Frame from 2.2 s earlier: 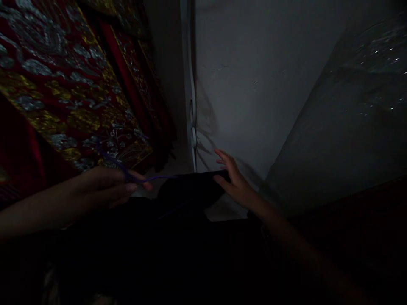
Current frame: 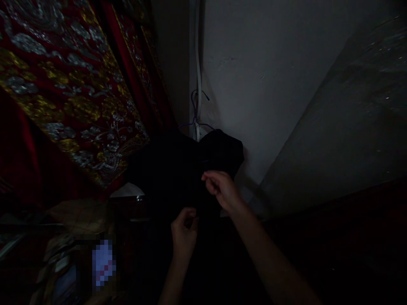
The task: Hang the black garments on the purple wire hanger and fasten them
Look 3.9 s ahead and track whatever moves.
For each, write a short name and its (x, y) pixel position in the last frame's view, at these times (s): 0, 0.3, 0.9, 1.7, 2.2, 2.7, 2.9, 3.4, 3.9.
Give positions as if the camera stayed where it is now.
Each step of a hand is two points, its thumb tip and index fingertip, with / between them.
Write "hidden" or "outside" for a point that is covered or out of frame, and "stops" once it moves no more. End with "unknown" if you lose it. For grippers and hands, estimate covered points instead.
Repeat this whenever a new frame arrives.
black garment: (188, 216) (193, 219) (196, 224) (200, 239) (199, 269) (189, 261) (182, 263) (185, 245) (186, 244)
left hand: (197, 219)/(197, 214) (195, 191)/(193, 179) (197, 152)/(200, 152) (169, 190)/(171, 194) (195, 176)/(204, 177) unknown
right hand: (206, 172)/(204, 180) (200, 145)/(199, 154) (202, 151)/(201, 160) (202, 209)/(203, 223) (202, 193)/(198, 184) (200, 150)/(195, 155) (206, 153)/(208, 161) (211, 160)/(216, 167) (208, 164)/(213, 171)

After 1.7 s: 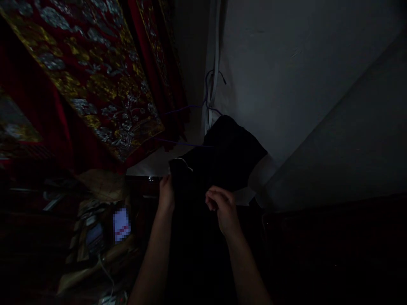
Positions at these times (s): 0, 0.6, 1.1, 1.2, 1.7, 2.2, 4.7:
black garment: (203, 216) (199, 239) (192, 233) (186, 233) (189, 220) (190, 218) (213, 195)
purple wire hanger: (203, 117) (203, 117) (203, 117) (203, 117) (203, 117) (210, 120) (212, 109)
left hand: (178, 171)/(179, 175) (203, 160)/(212, 162) unknown
right hand: (208, 191)/(207, 203) (209, 176)/(205, 168) (211, 136)/(206, 141) (217, 140)/(217, 148) (221, 146)/(226, 155) (217, 150)/(222, 158) (295, 107)/(270, 118)

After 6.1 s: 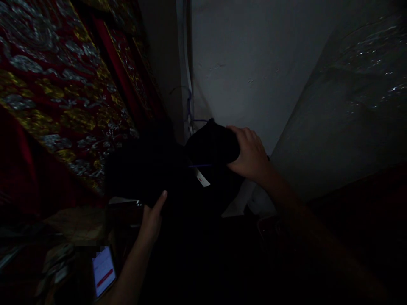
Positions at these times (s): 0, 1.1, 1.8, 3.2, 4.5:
black garment: (184, 216) (186, 219) (192, 223) (191, 220) (202, 223)
purple wire hanger: (192, 133) (197, 139) (198, 141) (202, 139) (202, 139)
right hand: (228, 159)/(226, 130) (230, 169)/(233, 143) (235, 171)/(234, 142) (203, 216)/(206, 225) (210, 152)/(213, 159)

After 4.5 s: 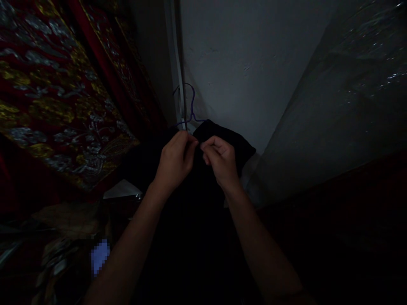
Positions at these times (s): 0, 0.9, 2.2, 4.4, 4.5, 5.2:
black garment: (191, 216) (178, 215) (193, 230) (211, 209) (177, 238) (186, 205)
purple wire hanger: (192, 127) (192, 127) (192, 127) (189, 113) (165, 163) (164, 126)
left hand: (195, 142)/(198, 146) (133, 173)/(138, 179) (175, 208)/(176, 210) (166, 136)/(171, 123) (169, 151)/(175, 142) (122, 152)/(124, 146)
right hand: (200, 144)/(203, 151) (195, 197)/(198, 204) (205, 152)/(208, 162) (256, 164)/(241, 162) (215, 243)/(205, 230) (220, 122)/(219, 130)

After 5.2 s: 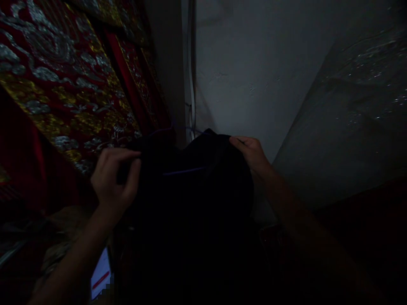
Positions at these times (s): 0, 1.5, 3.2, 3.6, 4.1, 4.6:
black garment: (194, 216) (187, 227) (180, 234) (198, 252) (215, 251) (186, 238)
purple wire hanger: (178, 140) (188, 144) stops
left hand: (139, 161)/(141, 155) (195, 230)/(197, 228) unknown
right hand: (228, 138)/(226, 144) (198, 221)/(199, 227) (201, 205)/(200, 216) (198, 206)/(199, 195) (232, 169)/(227, 167) (210, 157)/(219, 167)

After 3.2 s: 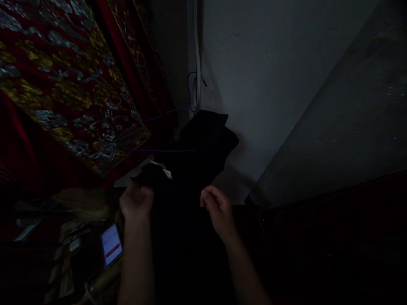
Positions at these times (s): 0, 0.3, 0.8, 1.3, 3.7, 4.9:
black garment: (184, 216) (203, 233) (220, 233) (190, 220) (180, 232) (209, 210)
purple wire hanger: (189, 120) (189, 120) (189, 120) (189, 120) (173, 171) (214, 134)
right hand: (206, 189)/(205, 199) (203, 189)/(204, 179) (243, 151)/(237, 149) (216, 139)/(225, 151) (205, 175)/(205, 148) (258, 144)/(257, 145)

